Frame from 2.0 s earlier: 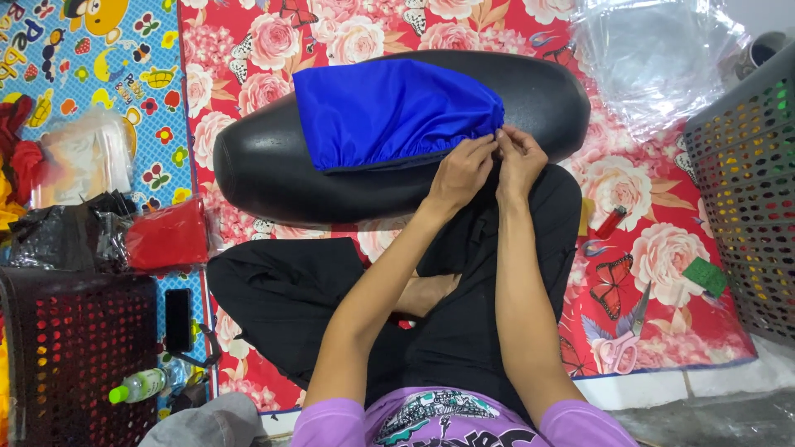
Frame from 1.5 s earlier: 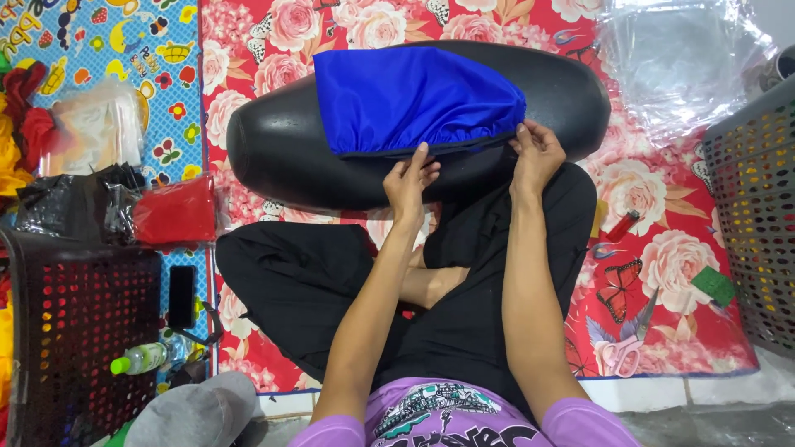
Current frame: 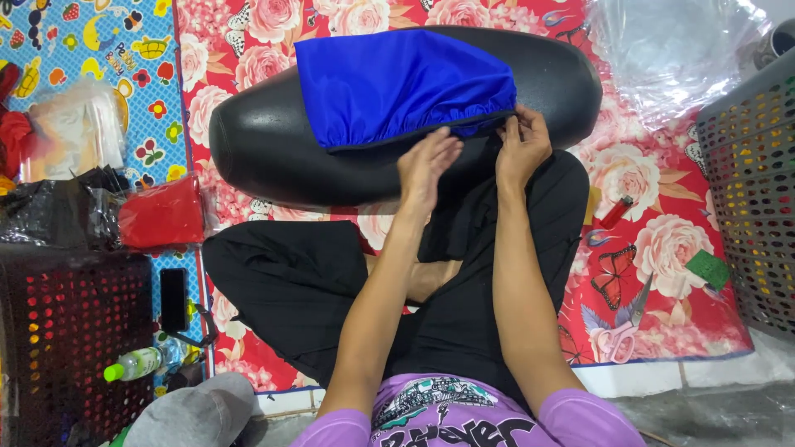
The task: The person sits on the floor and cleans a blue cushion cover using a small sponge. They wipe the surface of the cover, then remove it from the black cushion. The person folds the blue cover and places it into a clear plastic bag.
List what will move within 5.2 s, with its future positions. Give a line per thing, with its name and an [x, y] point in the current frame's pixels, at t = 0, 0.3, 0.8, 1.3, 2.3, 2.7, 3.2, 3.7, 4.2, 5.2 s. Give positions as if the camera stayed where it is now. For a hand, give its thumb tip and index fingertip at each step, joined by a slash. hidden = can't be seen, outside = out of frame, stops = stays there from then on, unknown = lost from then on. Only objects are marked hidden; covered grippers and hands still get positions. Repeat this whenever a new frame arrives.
blue fabric cushion cover: [404, 88] [399, 90] [400, 90] [398, 93] [401, 89] [402, 102] [408, 105] [413, 109] [409, 109] [403, 100]
left hand: [441, 127]/[440, 137] [450, 107]/[447, 122] [431, 128]/[429, 142] [430, 135]/[428, 148] [330, 158]/[318, 155] [341, 179]/[329, 179] [312, 140]/[306, 137] [317, 67]/[310, 72] [298, 69]/[287, 67] [329, 136]/[323, 137]
right hand: [510, 117]/[512, 107] [509, 121]/[511, 113] [514, 119]/[518, 106] [509, 118]/[516, 114] [520, 119]/[527, 114] [520, 119]/[527, 114] [526, 120]/[539, 117] [530, 121]/[542, 118] [529, 119]/[537, 116] [525, 143]/[542, 141]

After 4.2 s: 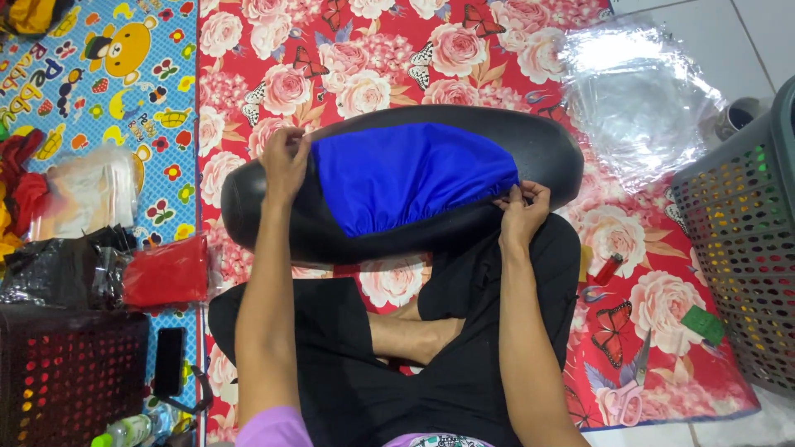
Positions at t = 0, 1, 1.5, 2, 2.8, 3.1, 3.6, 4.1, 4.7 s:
blue fabric cushion cover: [410, 175] [405, 167] [389, 194] [395, 199] [408, 205] [411, 207] [410, 204] [408, 206] [397, 209]
left hand: [313, 140]/[302, 138] [337, 197]/[330, 198] [315, 195]/[318, 204] [374, 246]/[365, 250] [363, 223]/[360, 215] [368, 220]/[365, 220] [379, 228]/[365, 230] [387, 249]/[379, 246] [354, 274]/[354, 258]
right hand: [516, 185]/[524, 183] [514, 206]/[529, 204] [404, 302]/[430, 284] [379, 320]/[399, 294] [381, 321]/[394, 309] [383, 321]/[397, 306] [386, 319]/[396, 307] [386, 323]/[392, 315] [381, 322]/[391, 320]

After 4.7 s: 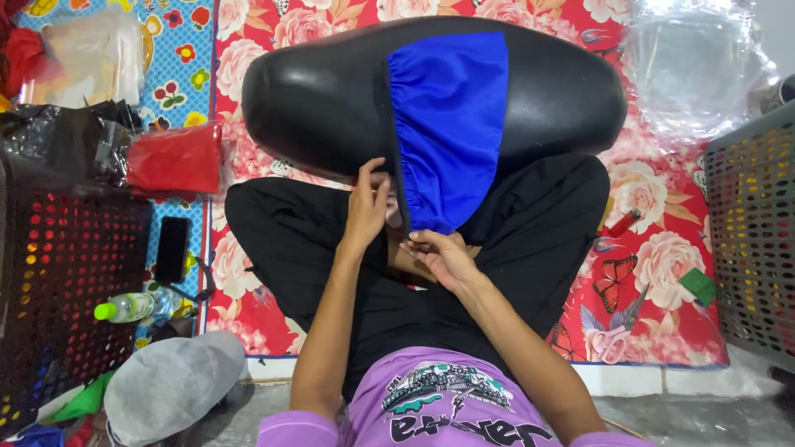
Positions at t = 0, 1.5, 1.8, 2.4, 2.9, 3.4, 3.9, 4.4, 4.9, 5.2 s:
left hand: [391, 184]/[392, 170] [425, 123]/[411, 136] [426, 124]/[411, 136] [425, 125]/[410, 138] [411, 159]/[395, 155] [416, 189]/[433, 160] [425, 176]/[428, 167] [412, 137]/[403, 118] [416, 130]/[408, 113] [415, 129]/[401, 122]
right hand: [410, 236]/[420, 237] [440, 121]/[457, 118] [444, 117]/[456, 120] [427, 106]/[442, 108] [424, 107]/[445, 109] [426, 109]/[446, 106] [439, 201]/[446, 162] [481, 135]/[482, 148] [493, 110]/[488, 122] [494, 104]/[492, 121]

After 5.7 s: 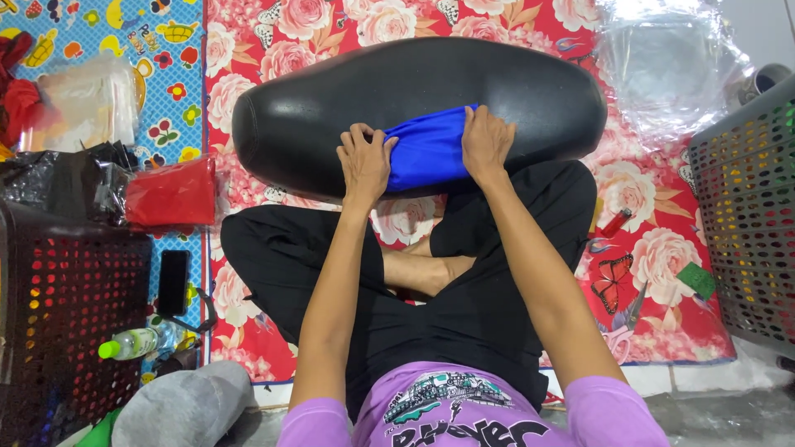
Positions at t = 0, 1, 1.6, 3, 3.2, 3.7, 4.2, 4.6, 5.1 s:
blue fabric cushion cover: [427, 150] [436, 152] [431, 152] [430, 156] [423, 158] [418, 158] [420, 160] [437, 109] [413, 117]
left hand: [395, 137]/[381, 144] [431, 153]/[412, 118] [428, 154]/[411, 118] [417, 153]/[410, 125] [399, 159]/[388, 138] [391, 172]/[369, 178] [396, 171]/[385, 162] [407, 156]/[419, 128] [423, 158]/[434, 154]
right hand: [469, 105]/[474, 124] [463, 109]/[476, 111] [417, 147]/[425, 114] [437, 140]/[453, 105] [439, 141]/[454, 105] [436, 144]/[452, 109] [437, 144]/[454, 109] [460, 118]/[433, 124] [432, 122]/[425, 135]

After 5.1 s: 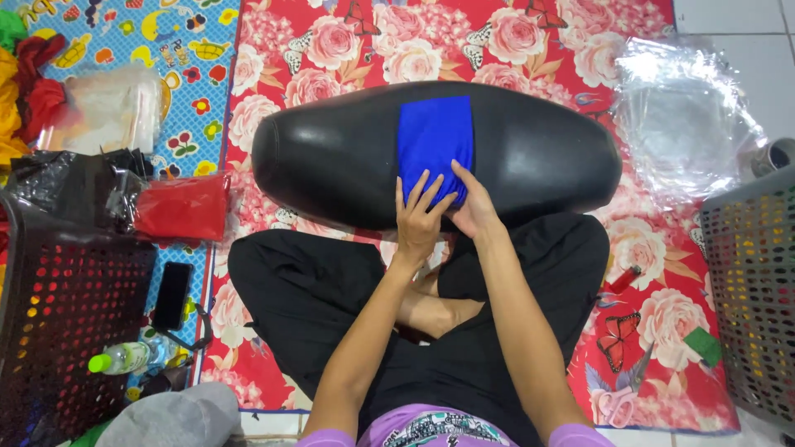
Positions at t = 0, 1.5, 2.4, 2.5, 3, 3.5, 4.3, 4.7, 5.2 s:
blue fabric cushion cover: [435, 149] [435, 144] [452, 141] stops
clear plastic bag: hidden hidden hidden hidden hidden hidden [705, 137] [731, 123] [457, 157]
left hand: [445, 197]/[456, 193] [431, 187]/[417, 187] [400, 186]/[394, 186] [401, 187]/[395, 187] [402, 181]/[396, 183] [402, 182]/[396, 184] [402, 182]/[395, 183] [409, 184]/[404, 182] [390, 181]/[420, 173]
right hand: [456, 160]/[447, 171] [457, 191]/[485, 169] [595, 159]/[597, 161] [629, 158]/[634, 156] [648, 183]/[661, 179] [666, 178]/[664, 179] [690, 162]/[705, 165] [711, 115]/[727, 99] [412, 237]/[413, 216]

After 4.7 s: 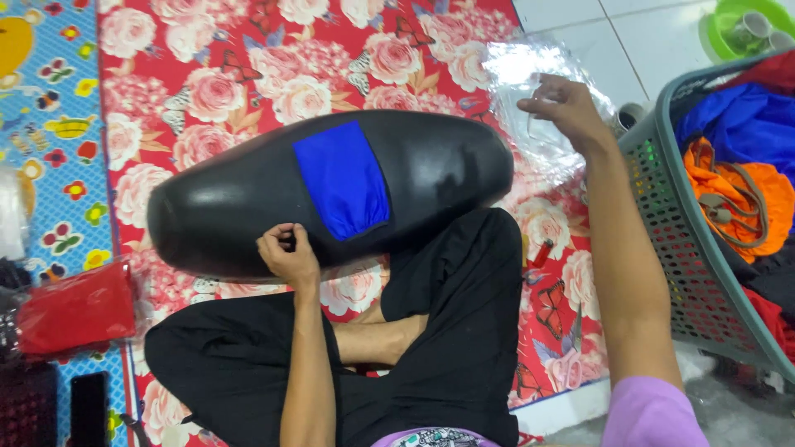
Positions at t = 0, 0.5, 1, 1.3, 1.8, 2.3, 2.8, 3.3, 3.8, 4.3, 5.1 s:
clear plastic bag: [542, 109] [333, 193] [263, 225] [264, 217] [282, 245] [283, 246] [261, 222] [277, 235] [289, 232] [296, 254] [213, 155]
left hand: [298, 228]/[293, 228] [274, 233]/[304, 215] [223, 238]/[236, 217] [215, 236]/[228, 212] [237, 238]/[227, 225] [251, 236]/[242, 227] [211, 244]/[214, 245] [292, 266]/[253, 236] [270, 259]/[260, 259] [273, 280]/[264, 282] [262, 216]/[255, 213]
right hand: [526, 107]/[533, 91] [314, 284]/[307, 263] [312, 247]/[338, 232] [301, 242]/[302, 233] [283, 242]/[291, 235] [276, 242]/[282, 241] [290, 234]/[303, 235] [302, 223]/[320, 231] [308, 231]/[312, 234] [289, 251]/[303, 234] [267, 143]/[216, 92]

